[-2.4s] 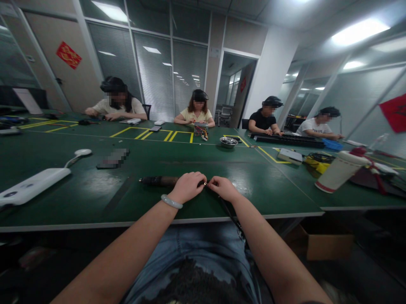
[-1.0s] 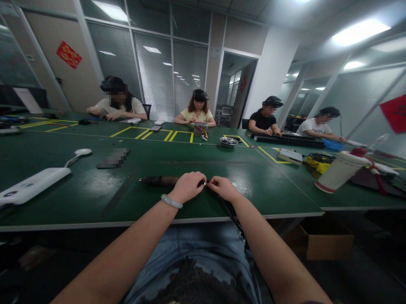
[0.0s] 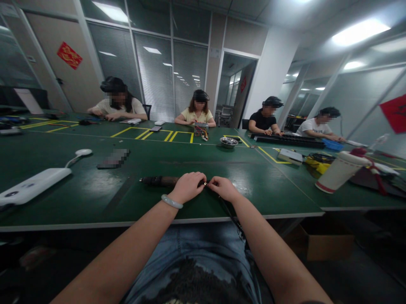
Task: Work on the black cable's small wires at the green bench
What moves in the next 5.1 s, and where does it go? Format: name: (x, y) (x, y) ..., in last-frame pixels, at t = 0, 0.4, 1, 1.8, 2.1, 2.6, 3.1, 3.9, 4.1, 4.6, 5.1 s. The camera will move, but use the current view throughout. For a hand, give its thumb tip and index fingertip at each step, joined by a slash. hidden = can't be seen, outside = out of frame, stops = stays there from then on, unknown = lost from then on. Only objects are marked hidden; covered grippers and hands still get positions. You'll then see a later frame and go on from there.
black electric screwdriver with cable: (169, 182) (169, 182) (169, 182) (169, 182) (169, 182) (169, 181) (169, 181) (169, 182) (169, 181) (170, 182) (221, 174)
right hand: (209, 185)/(211, 187) (209, 185)/(211, 187) (209, 185)/(211, 187) (209, 185)/(211, 187) (209, 185)/(211, 187) (209, 185)/(211, 187) (209, 185)/(211, 187) (209, 185)/(210, 187) (208, 184)/(210, 187) (207, 184)/(209, 184) (237, 175)/(240, 176)

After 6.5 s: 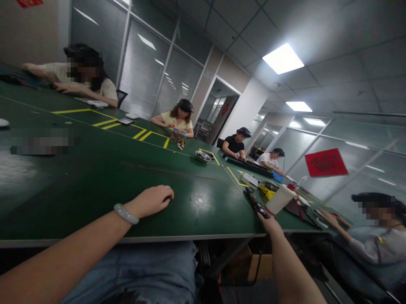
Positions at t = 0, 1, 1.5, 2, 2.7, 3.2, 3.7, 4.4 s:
black electric screwdriver with cable: (257, 207) (256, 210) (255, 212) (213, 215) (141, 174) (142, 174) (138, 170) (132, 172)
left hand: (171, 200)/(173, 200) (167, 200)/(171, 201) (166, 200)/(170, 200) (173, 197)/(176, 191) (159, 187)/(164, 176) (167, 193)/(173, 179) (170, 179)/(170, 174) (161, 187)/(162, 177)

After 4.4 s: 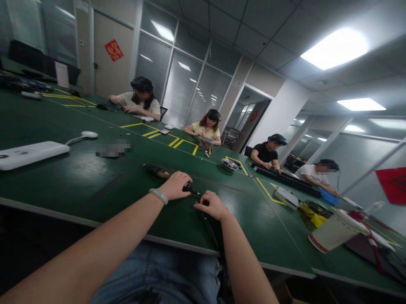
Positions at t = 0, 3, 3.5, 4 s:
black electric screwdriver with cable: (167, 176) (169, 185) stops
left hand: (190, 193)/(191, 183) (198, 197)/(199, 196) unknown
right hand: (196, 207)/(201, 207) (202, 201)/(203, 198) stops

